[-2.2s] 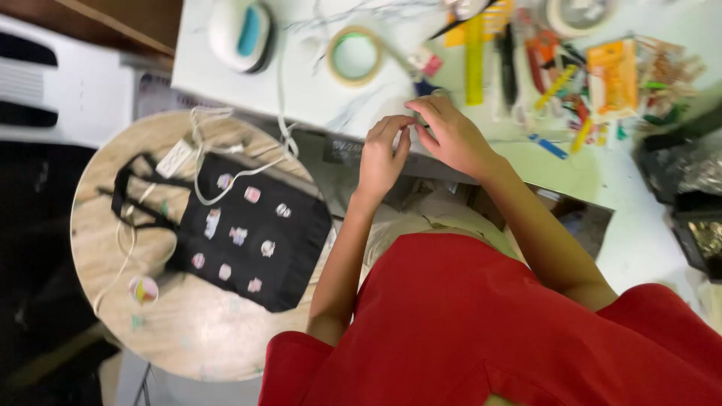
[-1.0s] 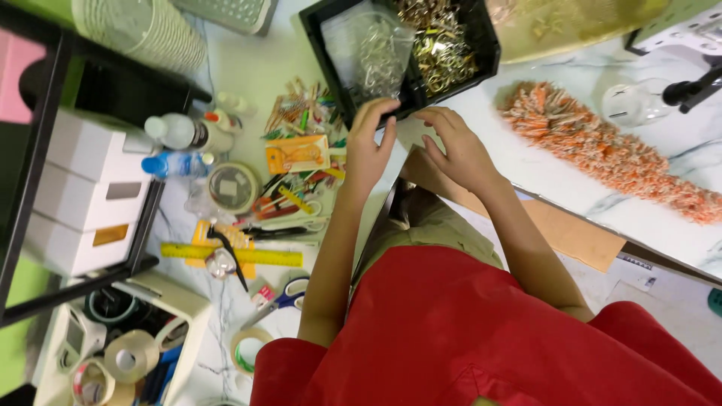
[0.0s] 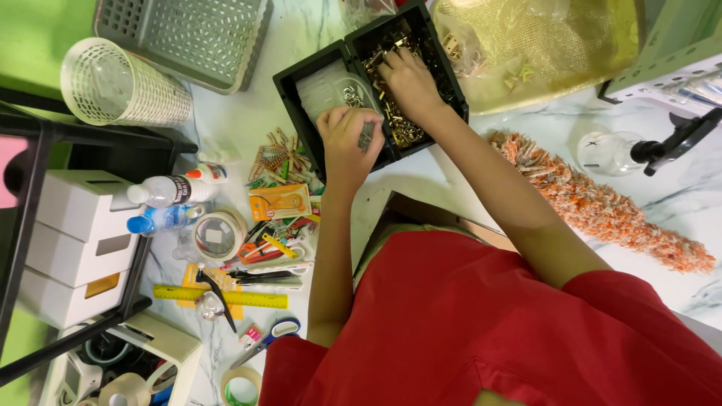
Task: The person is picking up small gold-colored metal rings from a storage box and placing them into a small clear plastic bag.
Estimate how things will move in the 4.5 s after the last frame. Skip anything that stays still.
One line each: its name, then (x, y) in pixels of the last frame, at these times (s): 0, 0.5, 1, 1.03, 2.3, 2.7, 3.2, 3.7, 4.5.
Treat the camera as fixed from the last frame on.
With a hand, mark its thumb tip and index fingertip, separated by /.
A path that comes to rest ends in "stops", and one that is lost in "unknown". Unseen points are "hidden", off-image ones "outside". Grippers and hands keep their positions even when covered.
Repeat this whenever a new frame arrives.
gold metal clasp with ring: hidden (414, 71) (456, 41) (458, 40) hidden hidden hidden hidden hidden
small gold metal ring piece: hidden hidden hidden hidden (442, 49) (429, 50) (411, 62) (407, 58) (388, 68)
left hand: (379, 126)/(375, 121) (415, 86)/(410, 61) (452, 41)/(449, 32) (456, 38)/(454, 28) (439, 51)/(437, 43) (429, 50)/(422, 53) (405, 62)/(405, 53) (401, 68)/(398, 59) (344, 98)/(353, 87)
right hand: (389, 83)/(383, 69) (414, 75)/(415, 61) (487, 29)/(488, 27) (488, 27)/(489, 26) (469, 49)/(467, 38) (432, 55)/(430, 40) (417, 56)/(418, 52) (415, 54)/(419, 51) (391, 64)/(393, 59)

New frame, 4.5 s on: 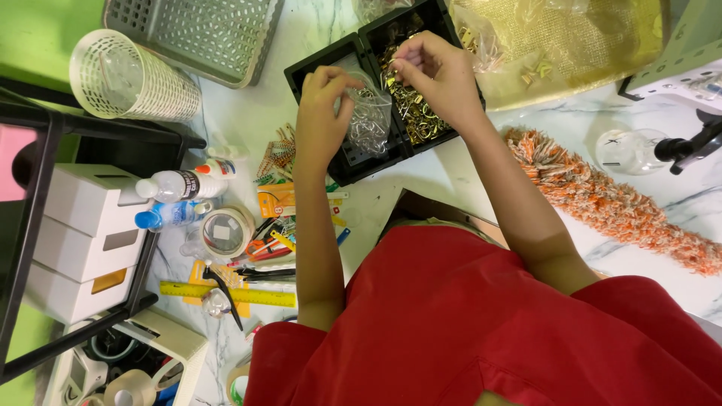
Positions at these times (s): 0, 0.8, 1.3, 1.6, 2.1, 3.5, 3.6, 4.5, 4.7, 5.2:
gold metal clasp with ring: hidden hidden (412, 89) (418, 82) (467, 40) hidden hidden hidden hidden hidden
left hand: (348, 98)/(358, 87) (389, 96)/(386, 89) (405, 96)/(403, 81) (416, 93)/(414, 75) (441, 74)/(444, 56) (422, 54)/(421, 49) (408, 35)/(407, 29) outside (370, 3)/outside (393, 27)/(393, 10)
right hand: (397, 64)/(399, 59) (414, 81)/(415, 76) (420, 95)/(421, 83) (426, 86)/(429, 76) (478, 40)/(477, 31) (441, 96)/(435, 91) (438, 93)/(433, 90) outside (399, 15)/(405, 12) (407, 71)/(402, 70)

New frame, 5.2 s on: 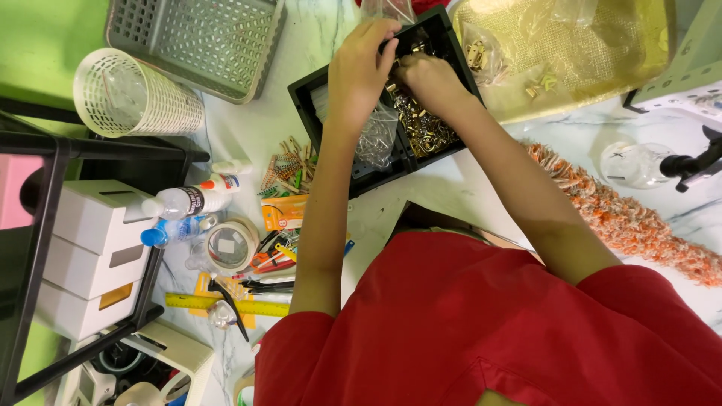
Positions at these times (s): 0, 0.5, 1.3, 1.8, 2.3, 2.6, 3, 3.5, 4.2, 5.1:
small clear zip bag: (537, 83) (537, 83) (538, 76) (537, 71) (515, 74) (505, 74) (509, 77) (497, 75) (509, 60) (499, 71)
small gold metal clips: hidden hidden (449, 83) (473, 81) (478, 93) (486, 89) (505, 87) hidden hidden hidden
left hand: (395, 41)/(394, 26) (460, 67)/(465, 53) (448, 63)/(463, 53) (470, 67)/(490, 60) (473, 74)/(491, 80) (473, 61)/(493, 76) (486, 55)/(484, 66) (457, 114)/(457, 110) (465, 110)/(459, 104) (476, 93)/(469, 92)
right hand: (410, 81)/(405, 80) (462, 93)/(464, 79) (486, 138)/(495, 102) (507, 111)/(504, 109) (504, 92)/(520, 95) (502, 87)/(517, 85) (519, 77)/(530, 79) (502, 87)/(510, 81) (495, 111)/(499, 72) (524, 88)/(515, 78)

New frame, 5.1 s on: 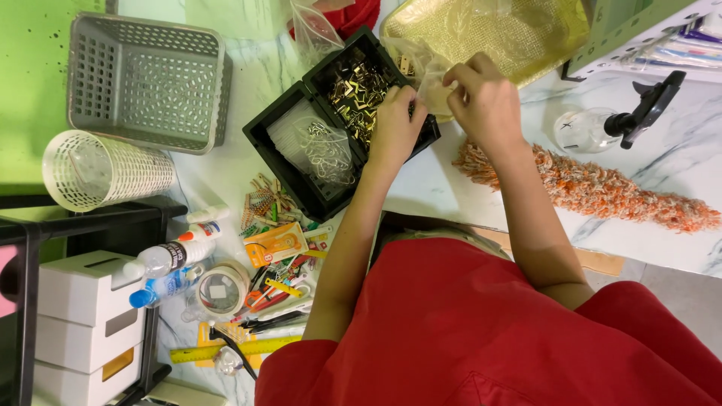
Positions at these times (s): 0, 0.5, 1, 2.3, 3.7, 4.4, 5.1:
small clear zip bag: (435, 79) (435, 95) stops
left hand: (421, 103)/(414, 103) (417, 101)/(411, 100) (407, 97)/(410, 68) (414, 133)/(410, 118) (371, 72)/(369, 73) (373, 103)/(377, 88) (413, 102)/(404, 99)
right hand: (462, 90)/(452, 82) (432, 141)/(421, 60) (429, 136)/(414, 66) stops

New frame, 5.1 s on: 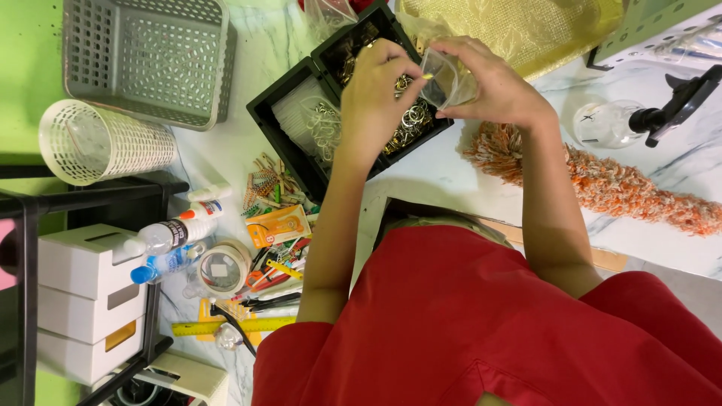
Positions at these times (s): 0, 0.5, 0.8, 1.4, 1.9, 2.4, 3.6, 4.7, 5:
left hand: (424, 82)/(415, 79) (393, 76)/(402, 72) (392, 75)/(397, 75) (390, 81)/(392, 72) (386, 77)/(387, 73) (402, 78)/(394, 65) (413, 94)/(411, 92) (399, 109)/(412, 102) (387, 85)/(396, 71)

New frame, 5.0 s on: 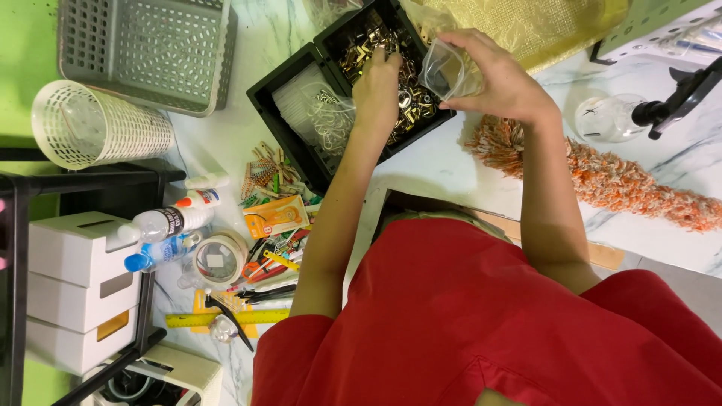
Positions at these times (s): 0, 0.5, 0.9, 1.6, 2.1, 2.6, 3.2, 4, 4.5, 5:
left hand: (388, 79)/(397, 64) (408, 99)/(414, 94) (408, 98)/(412, 95) (444, 88)/(443, 69) (413, 118)/(413, 112) (417, 109)/(416, 109) (443, 79)/(433, 71) (410, 112)/(409, 105) (414, 111)/(415, 113) (415, 109)/(418, 112)

